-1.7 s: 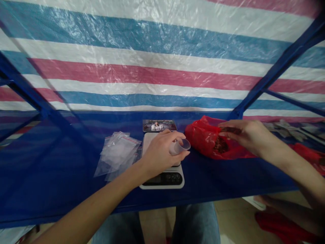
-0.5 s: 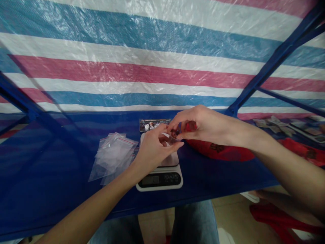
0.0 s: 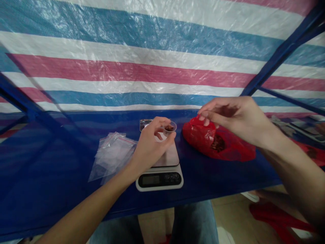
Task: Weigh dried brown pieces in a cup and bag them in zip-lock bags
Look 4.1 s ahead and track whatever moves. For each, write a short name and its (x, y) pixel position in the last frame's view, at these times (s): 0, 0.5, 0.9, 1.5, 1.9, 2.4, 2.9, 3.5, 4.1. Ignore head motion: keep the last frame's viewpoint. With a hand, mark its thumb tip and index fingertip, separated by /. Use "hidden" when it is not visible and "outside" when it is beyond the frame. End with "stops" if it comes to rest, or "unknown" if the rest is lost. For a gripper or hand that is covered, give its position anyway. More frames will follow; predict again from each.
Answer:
small clear plastic cup: (169, 129) (159, 124) (163, 127) (164, 128) (159, 125) (167, 130) (171, 135) (171, 138) (166, 130)
pinch of dried brown pieces: hidden hidden hidden hidden hidden hidden hidden (173, 133) (167, 129)
left hand: (174, 134)/(172, 125) (164, 125)/(162, 117) (167, 129)/(166, 122) (169, 132)/(169, 124) (164, 126)/(163, 119) (171, 135)/(172, 130) (175, 141)/(176, 134) (176, 143)/(175, 136) (170, 133)/(169, 126)
right hand: (198, 116)/(196, 119) (173, 133)/(168, 136) (174, 128)/(171, 132) (214, 131)/(211, 132) (209, 138)/(201, 135) (217, 130)/(201, 130) (217, 127)/(209, 131) (175, 135)/(172, 138) (187, 118)/(183, 119)

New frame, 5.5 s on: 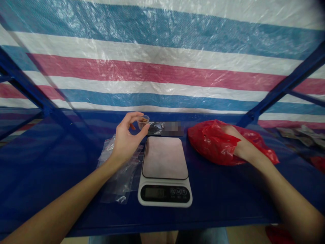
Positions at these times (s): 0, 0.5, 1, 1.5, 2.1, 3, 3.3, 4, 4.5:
small clear plastic cup: (143, 123) (148, 127) (148, 127) (149, 127) (150, 130) (155, 137) (155, 137) (150, 131) (152, 133)
pinch of dried brown pieces: hidden hidden hidden hidden (227, 127) (156, 132) (156, 132) (151, 128) hidden
dried brown piece: hidden hidden hidden hidden hidden hidden (168, 156) (168, 155) (167, 148)
left hand: (148, 124)/(143, 116) (153, 129)/(150, 120) (153, 130)/(149, 120) (154, 130)/(150, 120) (155, 133)/(153, 122) (159, 140)/(159, 129) (160, 140)/(160, 128) (156, 134)/(155, 124) (161, 140)/(161, 128)
right hand: (208, 136)/(214, 143) (216, 128)/(214, 128) (213, 134)/(213, 131) (214, 135)/(215, 133) (226, 130)/(226, 128) (158, 132)/(155, 134) (157, 132)/(152, 134) (169, 153)/(167, 156) (171, 146)/(170, 150)

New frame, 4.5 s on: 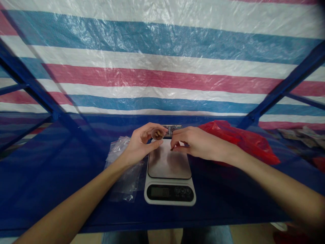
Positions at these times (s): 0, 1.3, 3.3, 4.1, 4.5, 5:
small clear plastic cup: (157, 135) (152, 126) (153, 128) (162, 139) (168, 145) (167, 146)
pinch of dried brown pieces: hidden hidden hidden hidden (236, 127) (170, 143)
left hand: (166, 142)/(165, 130) (157, 128)/(152, 119) (159, 131)/(156, 122) (167, 144)/(169, 133) (171, 151)/(173, 139) (175, 153)/(174, 141)
right hand: (175, 148)/(174, 151) (218, 141)/(214, 143) (214, 131)/(215, 137) (219, 133)/(217, 134) (232, 129)/(230, 128) (171, 144)/(171, 146)

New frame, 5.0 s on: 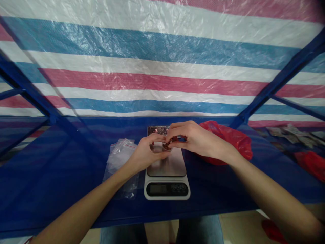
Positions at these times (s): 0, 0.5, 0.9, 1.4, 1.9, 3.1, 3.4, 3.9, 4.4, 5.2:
small clear plastic cup: (164, 147) (160, 138) (148, 127) (154, 133) (159, 138) (167, 152) (166, 153) stops
pinch of dried brown pieces: (167, 144) (161, 136) hidden hidden hidden hidden hidden hidden hidden hidden
left hand: (171, 153)/(170, 142) (164, 142)/(164, 132) (153, 130)/(152, 120) (157, 136)/(156, 128) (163, 143)/(164, 134) (170, 158)/(173, 148) (168, 159)/(170, 144) (140, 124)/(126, 139) (144, 128)/(131, 143) (142, 133)/(130, 146)
right hand: (167, 146)/(167, 148) (178, 128)/(173, 130) (172, 119)/(168, 116) (163, 118)/(163, 119) (172, 138)/(166, 140) (217, 130)/(213, 146) (195, 109)/(191, 125) (192, 133)/(201, 148) (234, 140)/(234, 152) (207, 140)/(199, 142)

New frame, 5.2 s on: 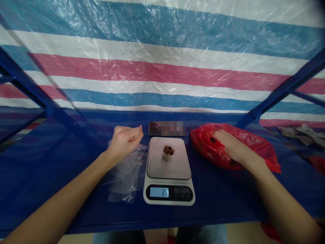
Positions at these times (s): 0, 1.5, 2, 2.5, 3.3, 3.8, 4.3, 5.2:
left hand: (142, 129)/(128, 143) (143, 132)/(129, 145) (144, 134)/(132, 145) (143, 134)/(133, 145) (145, 134)/(133, 146) (146, 135)/(133, 146) (142, 131)/(128, 144) (126, 151)/(130, 144)
right hand: (214, 140)/(206, 141) (215, 136)/(215, 138) (229, 137)/(228, 132) (167, 149)/(165, 152) (166, 152)/(161, 153) (183, 128)/(182, 128) (185, 135)/(178, 133) (188, 134)/(180, 131)

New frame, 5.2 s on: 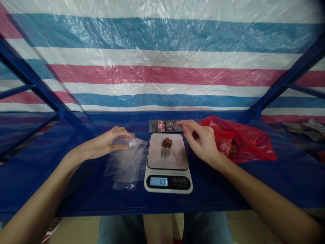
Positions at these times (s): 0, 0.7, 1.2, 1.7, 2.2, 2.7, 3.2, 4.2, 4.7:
clear zip-lock bag: (127, 149) (121, 143) (140, 113) (165, 88) (159, 107) (158, 108) (156, 110) (164, 101) (156, 96)
left hand: (129, 146)/(133, 140) (119, 142)/(115, 146) (136, 106)/(135, 110) (167, 92)/(156, 95) (160, 103)/(162, 108) (162, 106)/(161, 111) (155, 106)/(148, 109) (169, 103)/(174, 92) (159, 97)/(163, 94)
right hand: (184, 127)/(177, 125) (190, 121)/(184, 121) (189, 121)/(183, 122) (165, 88)/(168, 98) (157, 100)/(161, 102) (156, 102)/(160, 102) (157, 106)/(160, 106) unknown

